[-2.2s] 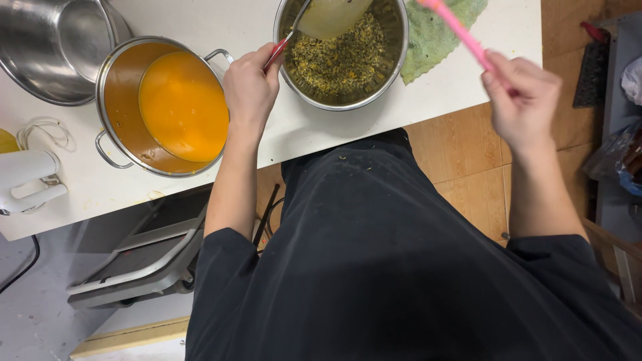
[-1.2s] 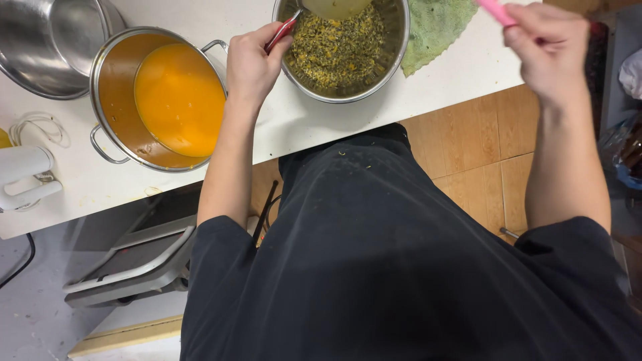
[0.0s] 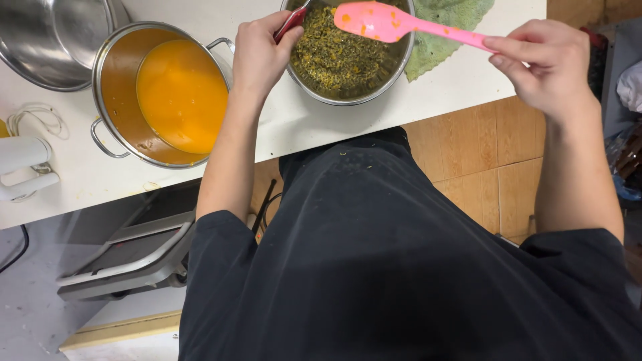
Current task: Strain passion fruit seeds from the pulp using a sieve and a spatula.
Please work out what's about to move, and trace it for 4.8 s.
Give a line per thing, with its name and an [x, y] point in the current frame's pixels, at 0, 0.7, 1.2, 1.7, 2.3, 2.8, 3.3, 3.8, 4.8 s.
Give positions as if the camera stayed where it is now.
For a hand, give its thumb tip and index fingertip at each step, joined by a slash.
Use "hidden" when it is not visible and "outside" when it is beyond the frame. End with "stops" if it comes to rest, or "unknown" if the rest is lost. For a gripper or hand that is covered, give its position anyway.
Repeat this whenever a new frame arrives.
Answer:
mesh sieve with red handle: [319, 2] [338, 0] [338, 1] [332, 0] outside outside outside outside outside
pink silicone spatula: [426, 27] [405, 48] [429, 28] [433, 20] [429, 25] [429, 10] [424, 22] [421, 28] [401, 45]
left hand: [298, 29]/[297, 18] [298, 33]/[293, 32] [299, 35]/[295, 44] [302, 32]/[300, 42] [304, 29]/[297, 28] [309, 33]/[307, 19] [315, 24]/[313, 8] [321, 27]/[318, 14] [311, 17]/[308, 2]
right hand: [490, 58]/[488, 47] [465, 78]/[461, 69] [492, 62]/[490, 49] [491, 64]/[488, 51] [490, 68]/[488, 55] [459, 66]/[458, 43] [465, 91]/[465, 67] [455, 93]/[457, 70] [445, 106]/[446, 84]

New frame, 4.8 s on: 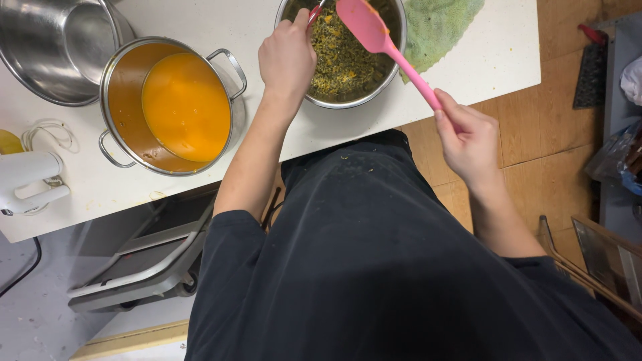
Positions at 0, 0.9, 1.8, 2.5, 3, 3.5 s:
mesh sieve with red handle: [323, 5] outside [344, 16] [86, 112] [95, 49] [90, 50]
pink silicone spatula: [394, 53] [421, 67] [507, 23] [407, 18] [384, 53] [378, 71]
left hand: [308, 28]/[304, 14] [308, 39]/[313, 38] [291, 97]/[285, 79] [88, 140]/[81, 146] [88, 75]/[82, 80] [96, 82]/[82, 76]
right hand: [439, 111]/[439, 89] [462, 118]/[461, 104] [519, 101]/[521, 81] [425, 82]/[419, 87] [394, 113]/[398, 116] [393, 114]/[400, 112]

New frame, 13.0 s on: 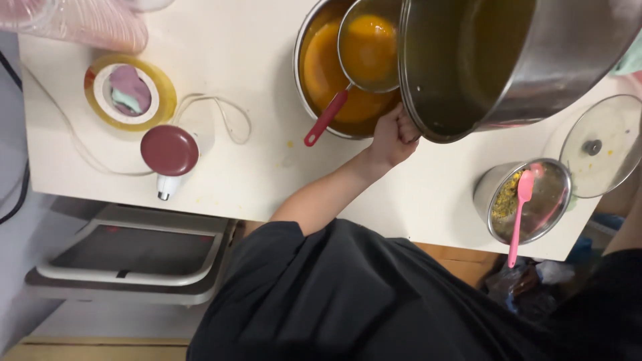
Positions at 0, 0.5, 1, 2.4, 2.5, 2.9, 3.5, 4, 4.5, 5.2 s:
mesh sieve with red handle: [371, 45] [371, 45] [371, 45] [371, 45] [371, 45] [371, 45] [371, 45] [365, 104] [347, 112] [352, 119]
pink silicone spatula: [520, 211] [520, 211] [520, 211] [520, 211] [520, 211] [520, 211] [520, 211] [527, 202] [533, 221] [436, 182]
two-handled steel stockpot: [502, 60] [483, 60] [509, 102] [473, 131] stops
wide steel mixing bowl: [349, 72] [349, 72] [349, 72] [346, 54] [346, 56] [350, 67] [325, 106] [326, 120] stops
left hand: [404, 104]/[395, 118] [391, 101]/[387, 116] [409, 110]/[410, 131] [355, 118]/[346, 108] [356, 118]/[347, 107] [356, 137]/[348, 124] [345, 188]/[342, 175] [342, 209]/[334, 209] [330, 195]/[321, 183] [317, 199]/[314, 191]

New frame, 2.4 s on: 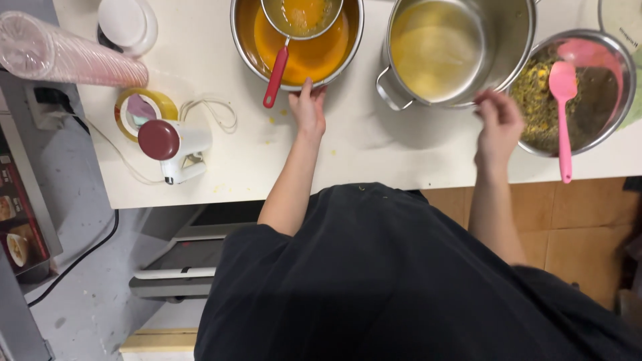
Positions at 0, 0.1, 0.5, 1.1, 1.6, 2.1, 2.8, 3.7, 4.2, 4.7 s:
mesh sieve with red handle: [301, 12] [301, 12] [301, 12] [301, 12] [316, 65] [311, 80] [308, 82] [306, 81] [303, 78] [307, 83]
pink silicone spatula: [563, 115] [563, 115] [563, 115] [563, 115] [568, 100] [565, 115] [378, 103] [312, 108] [318, 113] [313, 96]
wide steel mixing bowl: [297, 32] [298, 34] [304, 41] [294, 83] [303, 96] stops
left hand: [306, 79]/[301, 75] [308, 79]/[302, 74] [311, 95]/[305, 88] [314, 143]/[313, 134] [306, 159]/[305, 164] [300, 152]/[287, 143] [275, 154]/[270, 148] stops
right hand: [485, 100]/[486, 91] [464, 124]/[463, 116] [445, 142]/[443, 135] [502, 129]/[500, 126] [566, 132]/[574, 130] [564, 154]/[555, 160] [410, 140]/[406, 135] [347, 124]/[331, 112] [348, 128]/[332, 116] [341, 118]/[332, 105]

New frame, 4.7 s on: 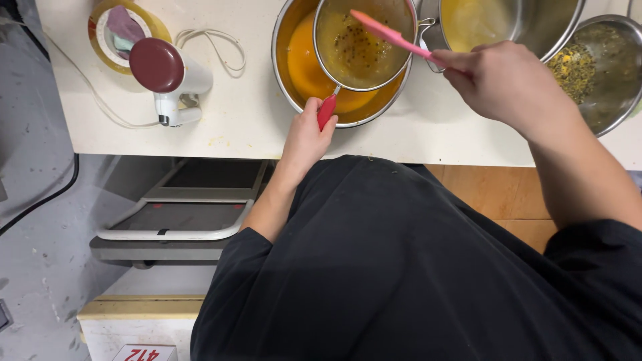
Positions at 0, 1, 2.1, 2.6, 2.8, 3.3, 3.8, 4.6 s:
pink silicone spatula: [409, 46] [424, 38] [439, 38] [439, 37] [439, 36] [433, 43] [425, 57] [421, 42]
left hand: [335, 116]/[323, 108] [328, 107]/[315, 103] [328, 105]/[314, 99] [328, 105]/[314, 100] [327, 104]/[313, 98] [328, 103]/[317, 103] [328, 109]/[316, 105] [329, 110]/[317, 106]
right hand: [447, 74]/[438, 58] [460, 76]/[452, 59] [480, 75]/[473, 56] [480, 73]/[476, 57] [483, 75]/[476, 55] [488, 59]/[497, 38] [466, 55]/[485, 43] [453, 38]/[489, 31]

